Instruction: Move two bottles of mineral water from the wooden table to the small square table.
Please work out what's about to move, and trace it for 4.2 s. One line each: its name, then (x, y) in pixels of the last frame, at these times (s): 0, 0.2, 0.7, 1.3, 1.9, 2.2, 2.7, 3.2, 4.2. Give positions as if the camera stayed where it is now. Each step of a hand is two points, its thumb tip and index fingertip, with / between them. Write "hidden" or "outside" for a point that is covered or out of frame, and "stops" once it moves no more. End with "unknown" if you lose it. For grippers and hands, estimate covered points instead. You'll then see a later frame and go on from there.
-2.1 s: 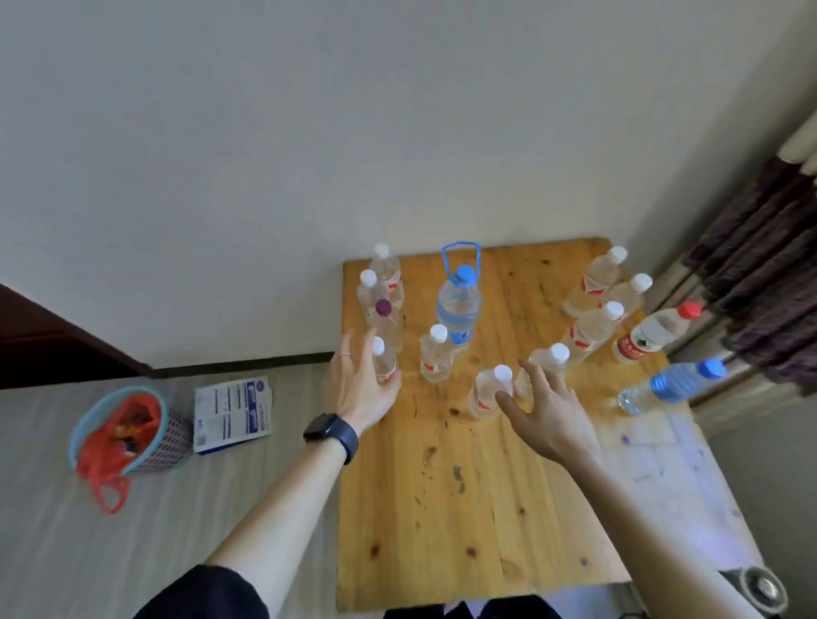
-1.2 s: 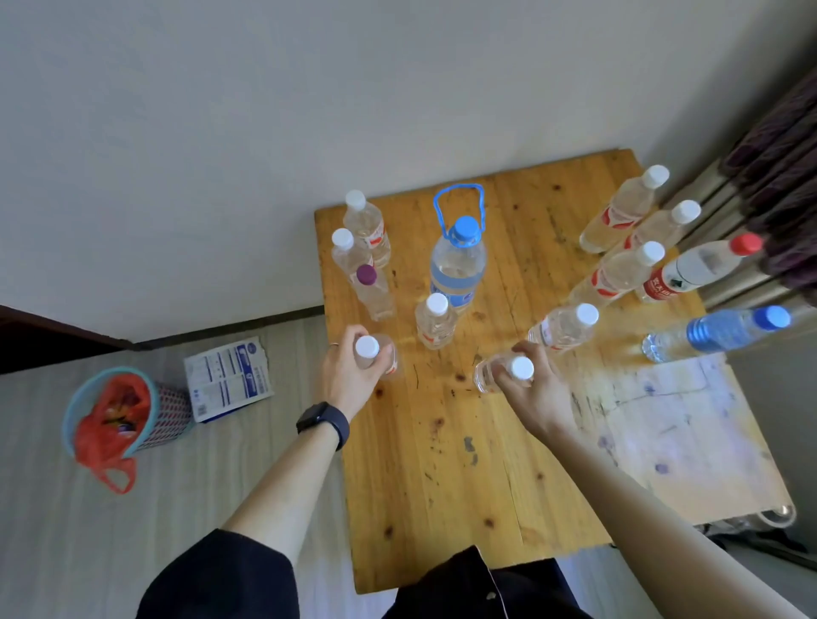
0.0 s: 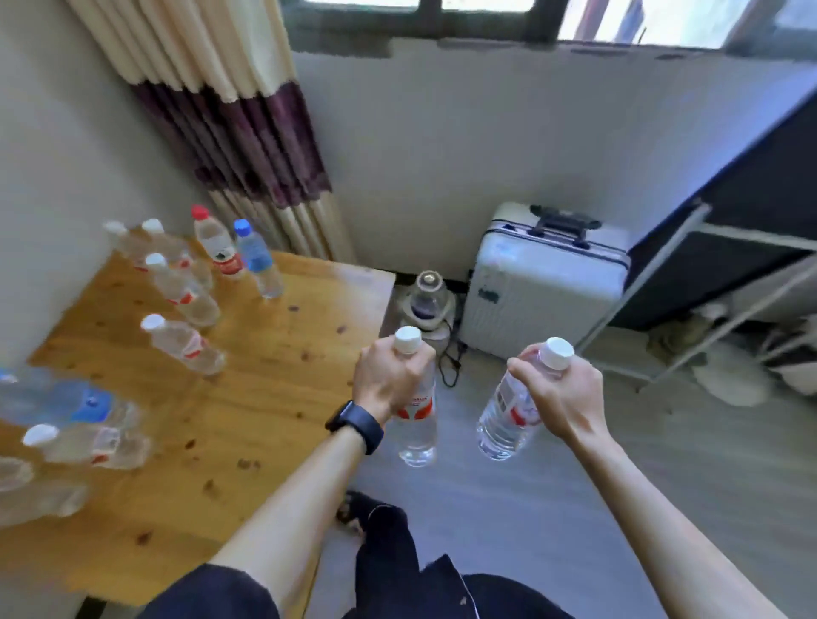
clear water bottle with white cap and red-white label: (414, 402) (631, 455) outside outside outside outside hidden hidden outside
clear water bottle with white cap and red-white label: (521, 403) (775, 521) outside outside hidden hidden hidden hidden outside
left hand: (427, 346)/(418, 362) (670, 399)/(637, 413) outside outside unknown
right hand: (509, 364)/(516, 369) (776, 463)/(776, 464) outside unknown

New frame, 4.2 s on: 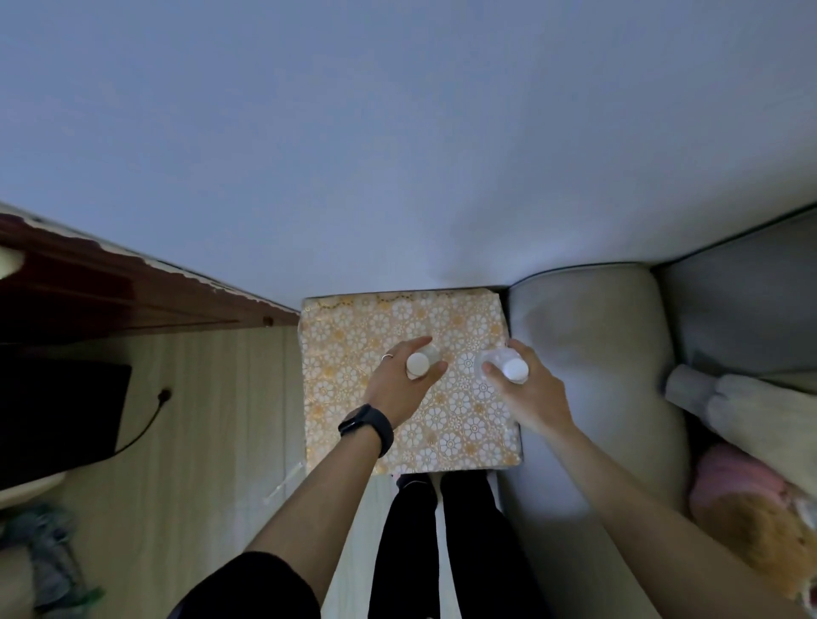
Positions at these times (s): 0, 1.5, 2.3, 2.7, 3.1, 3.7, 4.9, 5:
clear water bottle with white cap and red-white label: (420, 362) (454, 288) (452, 288) (452, 288) (452, 288) hidden hidden hidden
clear water bottle with white cap and red-white label: (502, 366) (498, 286) (494, 284) (494, 284) (494, 284) hidden hidden hidden
left hand: (446, 360)/(430, 336) (467, 304)/(436, 274) (447, 340)/(425, 312) (363, 469)/(357, 442) outside unknown
right hand: (484, 361)/(506, 338) (480, 287)/(503, 271) (495, 343)/(512, 335) (472, 468)/(472, 453) outside unknown

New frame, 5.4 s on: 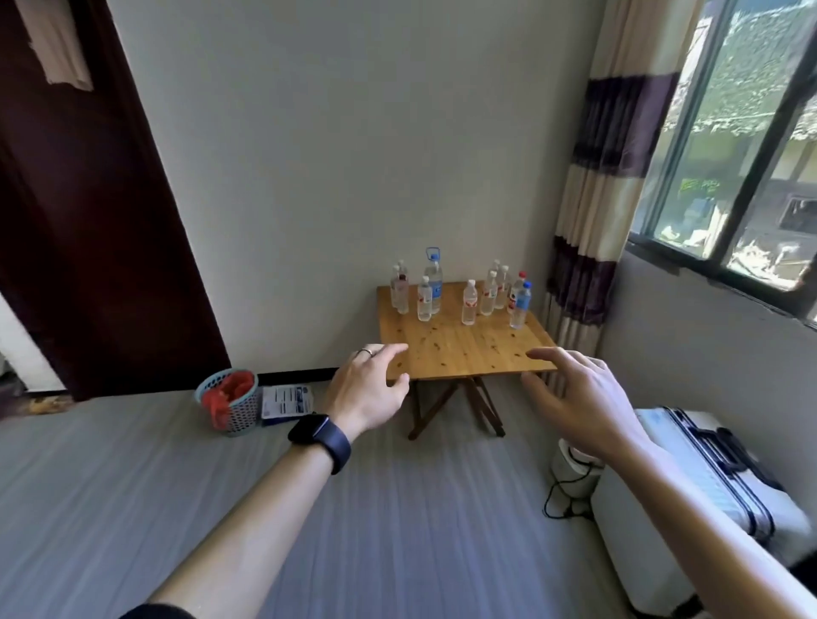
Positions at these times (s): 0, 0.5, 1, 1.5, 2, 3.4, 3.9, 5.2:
clear water bottle with white cap and red-white label: (424, 300) (424, 300) (424, 300) (424, 300) (423, 297) (431, 330) (429, 329) (595, 472)
clear water bottle with white cap and red-white label: (470, 304) (470, 304) (470, 304) (470, 304) (470, 304) (473, 319) (474, 320) (574, 531)
left hand: (405, 373)/(406, 344) (435, 292)/(432, 284) (427, 293)/(425, 289) (432, 294)/(429, 293) (436, 280)/(421, 275) (444, 304)/(434, 304) (442, 305)/(435, 304) (606, 438)/(614, 439)
right hand: (526, 377)/(528, 352) (513, 292)/(511, 286) (483, 286)/(485, 279) (472, 294)/(476, 293) (466, 285)/(478, 281) (462, 302)/(472, 301) (465, 306)/(471, 303) (588, 486)/(592, 500)

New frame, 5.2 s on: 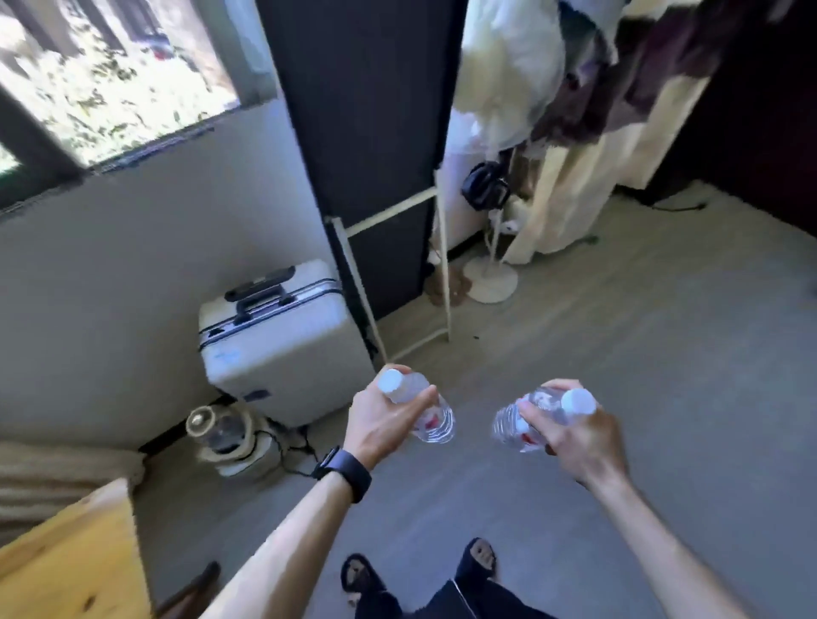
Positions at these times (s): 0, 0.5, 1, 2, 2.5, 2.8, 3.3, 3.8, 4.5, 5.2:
clear water bottle with white cap and red-white label: (417, 407) (687, 261) outside outside outside outside outside outside outside outside
clear water bottle with white cap and red-white label: (541, 419) (801, 335) outside outside outside outside outside outside outside outside
left hand: (435, 389)/(416, 381) (689, 266)/(665, 261) outside outside outside outside outside outside outside outside
right hand: (521, 405)/(540, 398) (800, 302)/outside outside outside outside outside outside outside outside outside

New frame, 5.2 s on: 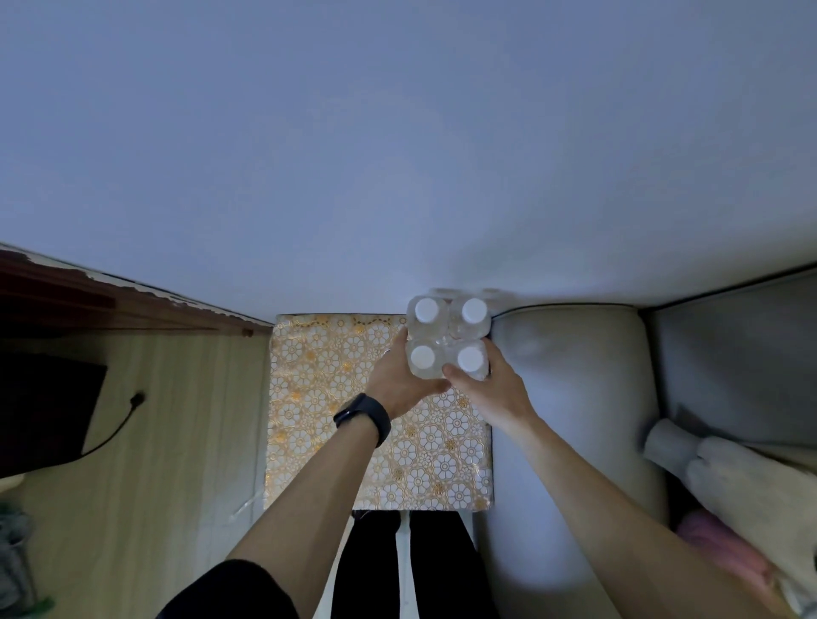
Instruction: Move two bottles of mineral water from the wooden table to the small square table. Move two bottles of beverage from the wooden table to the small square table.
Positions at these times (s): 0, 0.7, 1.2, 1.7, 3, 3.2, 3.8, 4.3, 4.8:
clear water bottle with white cap and red-white label: (425, 360) (379, 459) hidden hidden hidden hidden hidden hidden hidden
clear water bottle with white cap and red-white label: (468, 360) (443, 470) hidden hidden hidden hidden hidden hidden hidden
left hand: (451, 383)/(412, 326) (204, 556)/(191, 487) unknown
right hand: (442, 365)/(461, 338) (300, 525)/(295, 486) unknown

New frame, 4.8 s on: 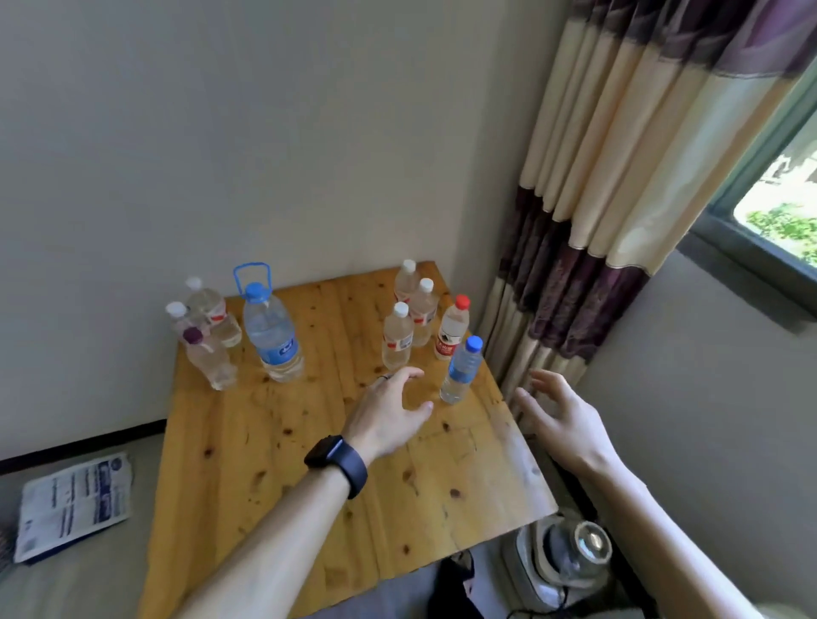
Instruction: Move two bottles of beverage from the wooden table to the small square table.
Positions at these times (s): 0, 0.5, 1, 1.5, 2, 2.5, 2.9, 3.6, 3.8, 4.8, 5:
small bottle with blue cap and blue label: (462, 369) (466, 365) (433, 382) (421, 403) (413, 399) (505, 397) outside hidden hidden hidden hidden
bottle with red cap and red-white label: (452, 327) (452, 327) (461, 343) (467, 400) (486, 406) (568, 469) outside hidden hidden hidden hidden
left hand: (432, 399)/(423, 369) (481, 360)/(451, 334) (452, 372)/(436, 355) (443, 396)/(428, 369) (438, 397)/(424, 377) (525, 405)/(515, 373) outside unknown
right hand: (517, 393)/(529, 372) (463, 313)/(478, 301) (459, 334)/(464, 323) (454, 394)/(463, 371) (474, 403)/(484, 380) (557, 446)/(579, 439) outside unknown

